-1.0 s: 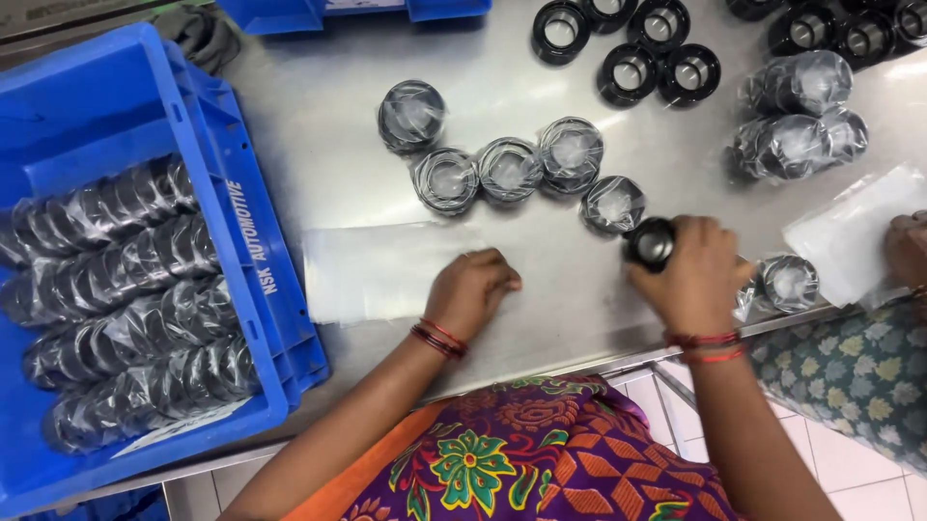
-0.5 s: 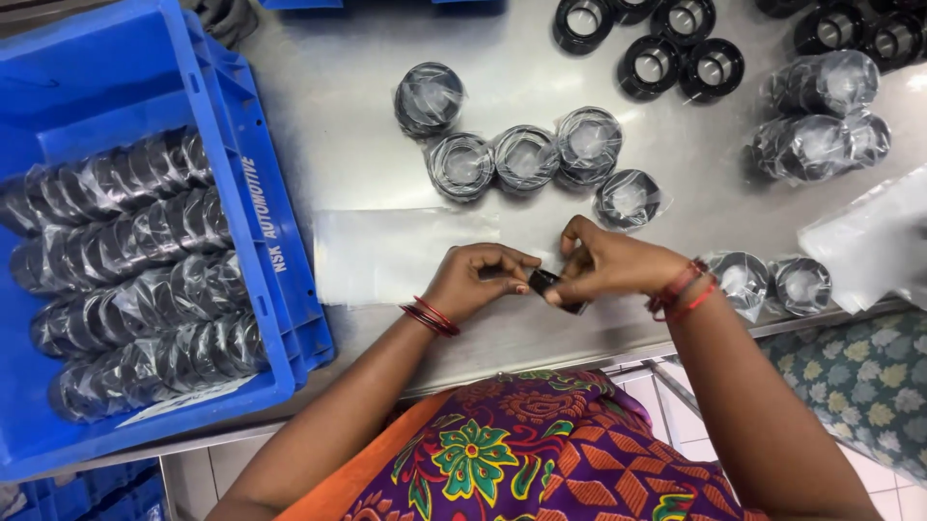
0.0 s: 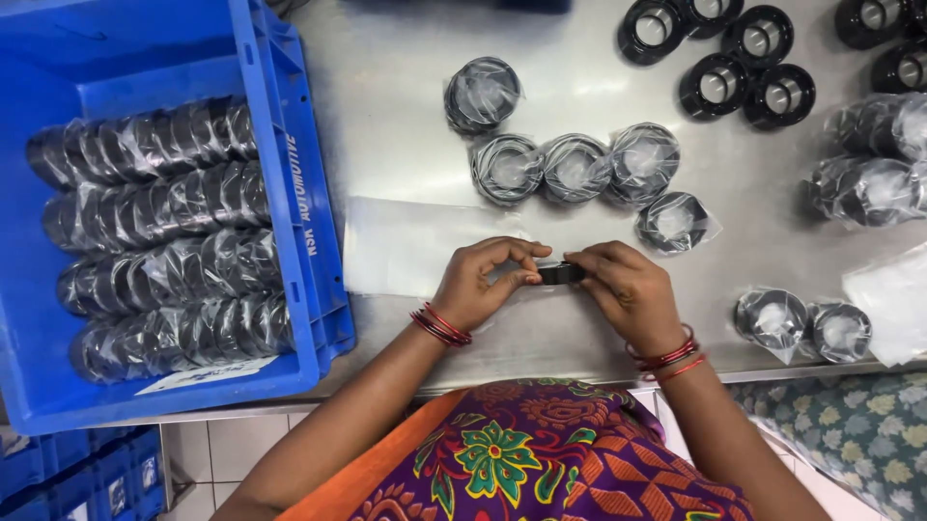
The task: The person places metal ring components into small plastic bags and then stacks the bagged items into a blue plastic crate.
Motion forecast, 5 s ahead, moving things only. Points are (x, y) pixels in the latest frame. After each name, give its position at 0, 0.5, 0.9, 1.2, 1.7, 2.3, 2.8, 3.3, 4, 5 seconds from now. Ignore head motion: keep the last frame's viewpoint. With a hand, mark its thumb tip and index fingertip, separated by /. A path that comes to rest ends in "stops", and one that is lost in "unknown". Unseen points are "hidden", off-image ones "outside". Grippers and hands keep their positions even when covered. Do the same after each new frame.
black metal ring: (558, 272) (538, 259) (536, 256) (551, 263) (577, 278) (599, 290) (676, 218) (675, 231) stops
black metal ring: (716, 87) (716, 87) (716, 87) (716, 87) (716, 87) (716, 87) (716, 87) (717, 153) (554, 272) (545, 231)
small clear plastic bag: (456, 253) (505, 275) (520, 268) (530, 269) (667, 273) (595, 293) (676, 220) (676, 233) stops
small clear plastic bag: hidden hidden hidden hidden hidden (434, 248) (434, 248) (441, 250) (450, 260) (539, 247)
left hand: (538, 279)/(532, 274) (533, 255)/(526, 255) (533, 226)/(525, 229) (525, 211)/(519, 217) (624, 236)/(610, 231) (567, 305)/(566, 296) (502, 271)/(509, 270) (535, 264)/(534, 263) (534, 276)/(534, 270) (496, 220)/(499, 226)
right hand: (583, 280)/(573, 253) (549, 274)/(563, 239) (565, 267)/(575, 239) (608, 250)/(608, 271) (631, 279)/(632, 238) (610, 283)/(583, 273) (701, 231)/(697, 193) (706, 189)/(729, 121) (568, 301)/(561, 268) (594, 242)/(596, 237)

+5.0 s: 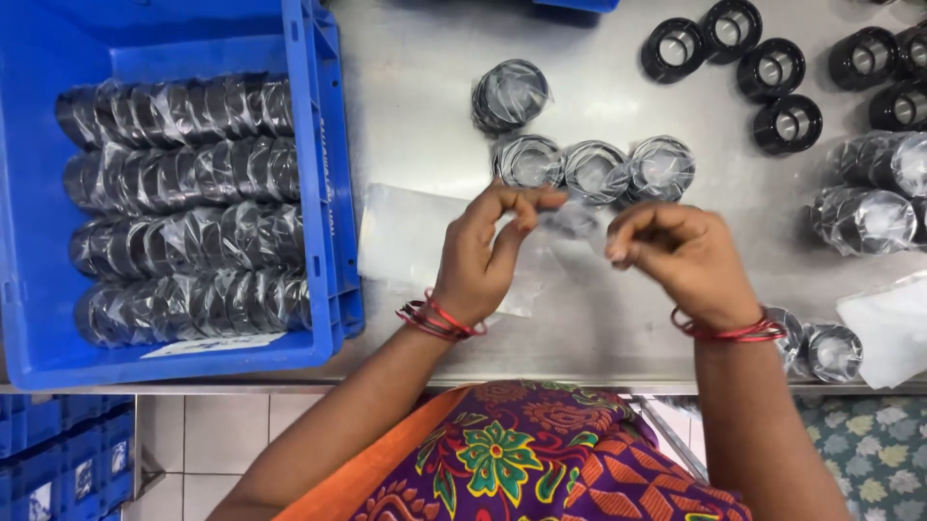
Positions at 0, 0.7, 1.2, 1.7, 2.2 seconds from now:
black metal ring: (575, 220) (660, 251) (584, 262) (680, 247) (650, 281)
small clear plastic bag: (562, 239) (635, 226) (583, 268) (678, 246) (649, 282)
left hand: (524, 209)/(525, 216) (629, 202)/(633, 189) (563, 282)/(559, 275) (525, 218)/(529, 141) (530, 167)/(533, 137)
right hand: (611, 241)/(613, 237) (618, 280)/(624, 193) (606, 268)/(593, 257) (695, 274)/(700, 246) (554, 224)/(564, 162)

